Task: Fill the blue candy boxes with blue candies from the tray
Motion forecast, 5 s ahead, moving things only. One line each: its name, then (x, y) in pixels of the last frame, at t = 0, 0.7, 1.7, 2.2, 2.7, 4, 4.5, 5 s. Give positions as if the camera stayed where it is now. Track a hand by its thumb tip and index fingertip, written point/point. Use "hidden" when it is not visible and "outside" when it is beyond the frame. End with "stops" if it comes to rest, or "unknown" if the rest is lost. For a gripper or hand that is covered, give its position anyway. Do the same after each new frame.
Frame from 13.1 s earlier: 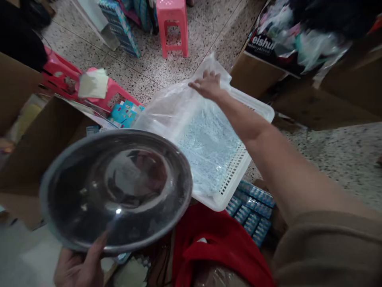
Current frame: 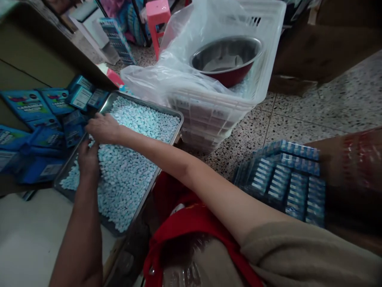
blue candy box: hidden (27, 185) (35, 184) outside outside hidden outside (19, 286)
blue candy box: hidden hidden (60, 150) (49, 154) (27, 195) (82, 255) (86, 244) (77, 244)
left hand: (95, 145)/(93, 140) (109, 153)/(116, 152) (59, 185)/(53, 172) (19, 225)/(3, 229) (31, 249)/(32, 234) unknown
right hand: (92, 139)/(101, 145) (104, 135)/(104, 134) (82, 140)/(78, 140) (60, 157)/(52, 158) (54, 195)/(64, 170) (94, 244)/(101, 214) (101, 238)/(104, 207) (101, 236)/(100, 213)

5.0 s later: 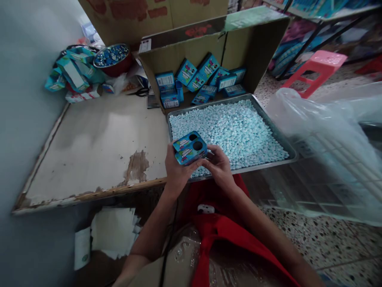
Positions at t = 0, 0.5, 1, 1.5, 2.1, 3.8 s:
blue candy box: (186, 143) (185, 138) (185, 125) (206, 119) (202, 109) (200, 110)
blue candy box: (192, 151) (194, 147) (187, 131) (207, 125) (203, 115) (199, 116)
handful of blue candies: hidden hidden hidden (225, 112) (215, 104) (219, 95)
left hand: (207, 160)/(180, 147) (207, 155)/(179, 141) (186, 139)/(181, 120) (206, 135)/(205, 116) (206, 129)/(196, 109) (205, 130)/(193, 109)
right hand: (198, 162)/(201, 148) (198, 156)/(199, 147) (243, 102)/(241, 100) (217, 106)/(217, 109) (222, 75)/(210, 87) (237, 66)/(213, 82)

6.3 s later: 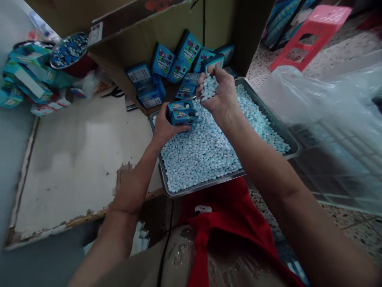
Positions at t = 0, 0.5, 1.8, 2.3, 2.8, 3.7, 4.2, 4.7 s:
blue candy box: (181, 108) (181, 109) hidden (96, 128) stops
blue candy box: (183, 117) (182, 118) hidden (104, 133) stops
blue candy box: (150, 98) (150, 98) (150, 98) (147, 97) (139, 91) (151, 128) (165, 133) (166, 125)
blue candy box: (186, 90) (186, 90) (184, 91) (183, 93) (170, 84) (173, 124) (177, 135) (176, 133)
handful of blue candies: (209, 87) (191, 96) hidden hidden hidden hidden hidden hidden
right hand: (230, 47)/(202, 75) (197, 42)/(183, 83) (182, 94)/(186, 85) (178, 104)/(176, 93) (159, 79)/(163, 78) (180, 117)/(172, 109) (177, 127)/(176, 124) (176, 125)/(179, 124)

